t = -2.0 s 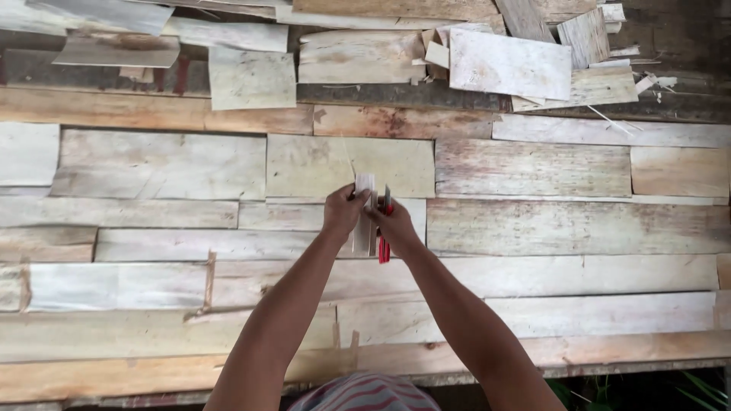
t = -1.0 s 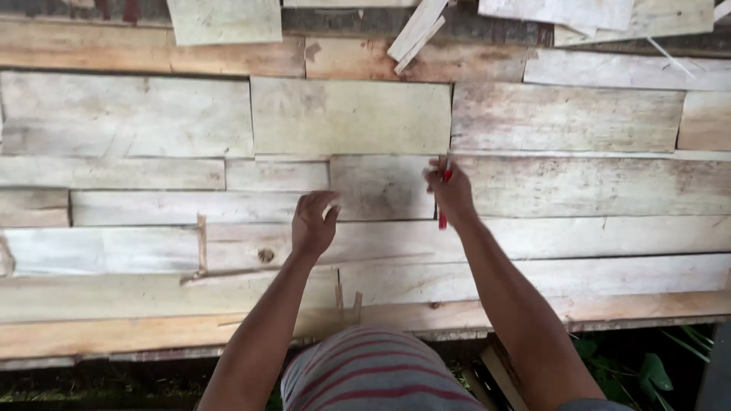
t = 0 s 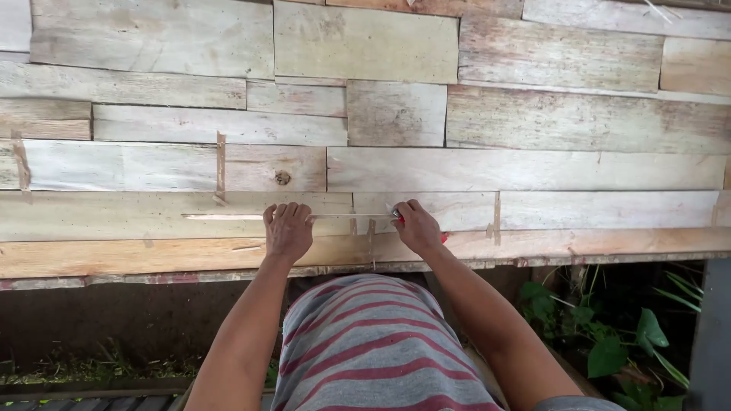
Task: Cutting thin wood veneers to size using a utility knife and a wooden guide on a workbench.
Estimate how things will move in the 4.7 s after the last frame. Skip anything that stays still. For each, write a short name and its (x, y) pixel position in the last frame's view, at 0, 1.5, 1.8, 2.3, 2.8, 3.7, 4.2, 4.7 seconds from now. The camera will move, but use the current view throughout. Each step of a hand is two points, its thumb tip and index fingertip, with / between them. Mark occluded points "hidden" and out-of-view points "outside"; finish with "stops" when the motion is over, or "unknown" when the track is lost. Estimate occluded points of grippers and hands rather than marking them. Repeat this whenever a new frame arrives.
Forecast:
red utility knife: (418, 226) (310, 149) (256, 91) (262, 41) (271, 14) (311, 29) (293, 16) (305, 19)
long thin veneer strip: (314, 216) (197, 144) (162, 73) (173, 10) (196, 1) outside outside outside
left hand: (311, 217)/(306, 217) (92, 148)/(85, 133) (74, 74)/(60, 55) (164, 52)/(146, 10) (169, 57)/(156, 17) (164, 36)/outside (166, 38)/outside (153, 27)/outside
right hand: (395, 222)/(397, 212) (300, 152)/(306, 143) (244, 92)/(250, 80) (252, 36)/(261, 27) (268, 13)/outside (305, 25)/(307, 10) (287, 11)/(290, 4) (294, 14)/(296, 13)

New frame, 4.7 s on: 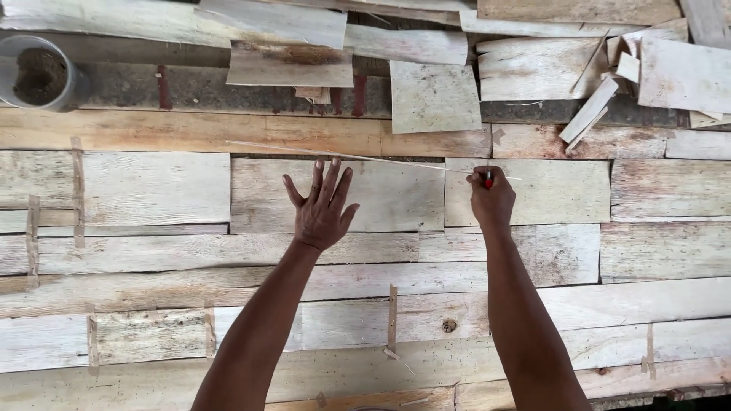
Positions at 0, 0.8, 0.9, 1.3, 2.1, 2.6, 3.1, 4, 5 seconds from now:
red utility knife: (489, 180) (450, 222) (446, 222) (416, 212) (447, 179) (448, 173) (451, 168) (496, 172) (498, 176)
long thin veneer strip: (377, 160) (417, 221) (395, 255) (351, 195) (371, 160) stops
left hand: (356, 201)/(352, 171) (403, 250)/(401, 244) (398, 244)/(395, 243) (351, 192)/(351, 197) (344, 181)/(323, 160) (345, 181)/(324, 151) (345, 180)/(319, 148) (345, 181)/(330, 150) (340, 180)/(338, 157)
right hand: (477, 175)/(477, 173) (443, 192)/(448, 185) (426, 197)/(438, 189) (405, 217)/(400, 201) (428, 179)/(419, 171) (433, 172)/(423, 160) (445, 169)/(442, 155) (478, 171)/(509, 165) (485, 174)/(502, 166)

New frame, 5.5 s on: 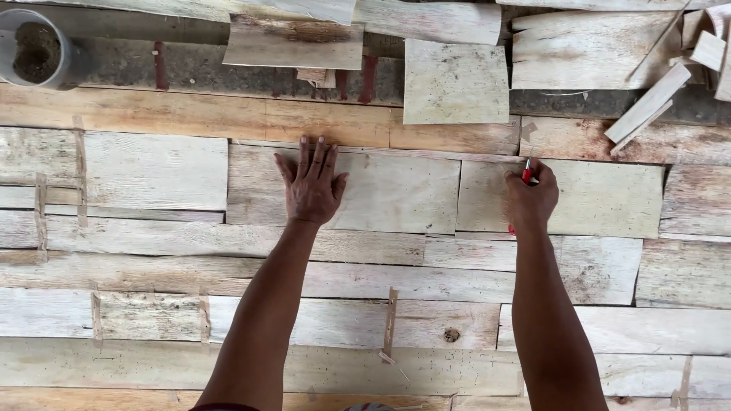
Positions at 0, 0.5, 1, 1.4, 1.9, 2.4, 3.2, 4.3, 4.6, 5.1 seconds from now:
red utility knife: (527, 176) (524, 176) (466, 170) (463, 172) (462, 174) (461, 165) (459, 163) (461, 204) (459, 204) (455, 242)
long thin veneer strip: (383, 151) (383, 151) (375, 149) (371, 149) (373, 149) (375, 148) (364, 149) (371, 149) (368, 147) (378, 151)
left hand: (346, 172)/(337, 145) (346, 173)/(342, 145) (345, 171)/(345, 145) (345, 171)/(346, 145) (344, 171)/(345, 146) (347, 168)/(354, 142) (441, 177)/(459, 151) (453, 159)/(449, 151) (445, 158)/(444, 152) (504, 177)/(513, 172)
right hand: (509, 175)/(532, 164) (507, 173)/(526, 164) (464, 170)/(466, 182) (464, 168)/(464, 180) (463, 170)/(463, 181) (462, 169)/(462, 178) (456, 173)/(461, 177) (461, 181)/(462, 192) (462, 182)/(463, 192) (452, 194)/(456, 196)

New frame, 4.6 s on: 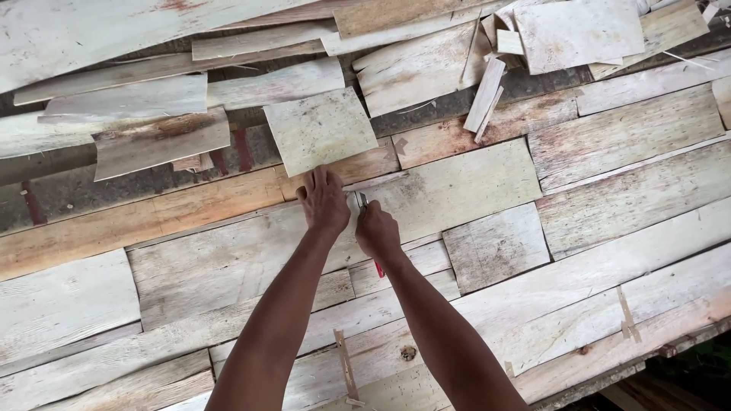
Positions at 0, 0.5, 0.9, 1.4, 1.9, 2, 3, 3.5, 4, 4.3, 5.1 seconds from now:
red utility knife: (369, 231) (380, 265) (365, 288) outside outside outside outside outside outside outside outside
long thin veneer strip: (268, 209) (272, 211) (267, 341) outside outside outside outside outside stops
left hand: (343, 194)/(338, 190) (392, 195)/(396, 188) (315, 272)/(310, 267) outside outside outside outside stops
right hand: (363, 210)/(368, 218) (360, 223)/(366, 224) (340, 255)/(350, 260) outside outside outside outside outside outside outside outside

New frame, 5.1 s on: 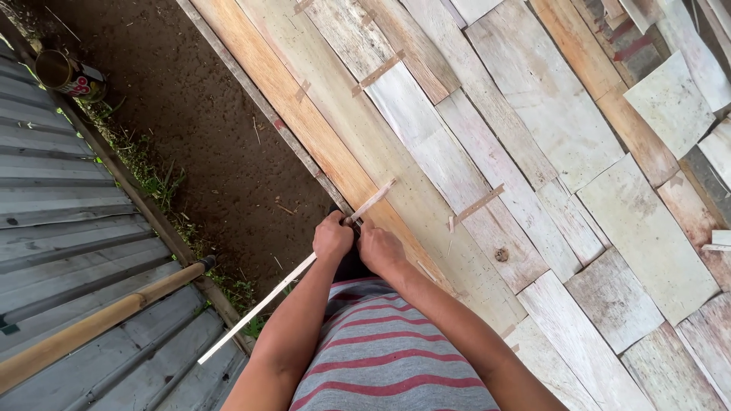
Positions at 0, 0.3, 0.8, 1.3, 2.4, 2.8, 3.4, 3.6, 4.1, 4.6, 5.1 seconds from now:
red utility knife: (359, 226) (360, 228) (378, 237) (433, 210) (422, 230) (473, 221) (611, 189) (634, 167) (638, 163) (570, 115) (490, 120)
long thin veneer strip: (297, 271) (295, 273) (288, 264) (341, 209) (294, 218) (363, 167) (554, 80) (574, 68) (583, 79) (545, 105) (447, 152)
left hand: (350, 219)/(349, 222) (350, 220)/(348, 223) (347, 218)/(346, 219) (418, 193)/(415, 196) (400, 195)/(404, 191) (438, 198)/(447, 187) (560, 95)/(565, 97) (573, 80)/(578, 82) (571, 85)/(585, 81) (533, 119)/(536, 106) (461, 137)/(468, 115)
right hand: (365, 237)/(370, 235) (368, 240)/(372, 238) (368, 239)/(382, 244) (436, 182)/(431, 192) (406, 208)/(409, 217) (469, 198)/(466, 199) (616, 166)/(612, 170) (635, 144)/(631, 149) (638, 141)/(635, 146) (579, 114)/(571, 105) (493, 129)/(492, 103)

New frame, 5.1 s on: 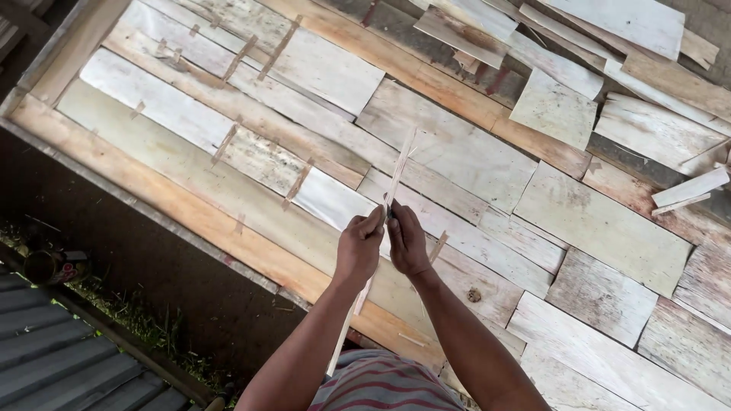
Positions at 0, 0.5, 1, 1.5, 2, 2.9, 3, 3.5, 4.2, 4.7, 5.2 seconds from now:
red utility knife: (392, 212) (406, 213) (429, 204) (426, 203) (416, 208) (396, 217) (395, 217) hidden hidden (457, 211) (427, 227)
long thin veneer strip: (373, 245) (380, 262) (393, 256) (395, 258) (412, 260) (378, 258) (378, 258) (387, 257) (396, 262) (405, 249) (352, 242)
left hand: (379, 228)/(378, 207) (386, 248)/(386, 225) (399, 251)/(399, 226) (401, 252)/(400, 227) (406, 271)/(411, 247) (383, 248)/(383, 219) (382, 247)/(381, 218) (392, 253)/(393, 222) (397, 267)/(403, 237) (399, 258)/(409, 227) (361, 235)/(352, 211)
right hand: (396, 220)/(388, 196) (408, 219)/(402, 197) (432, 203)/(429, 182) (431, 210)/(424, 188) (460, 187)/(454, 166) (402, 221)/(391, 197) (402, 226)/(391, 199) (415, 220)/(405, 192) (436, 204)/(426, 180) (497, 187)/(472, 168) (425, 194)/(426, 197)

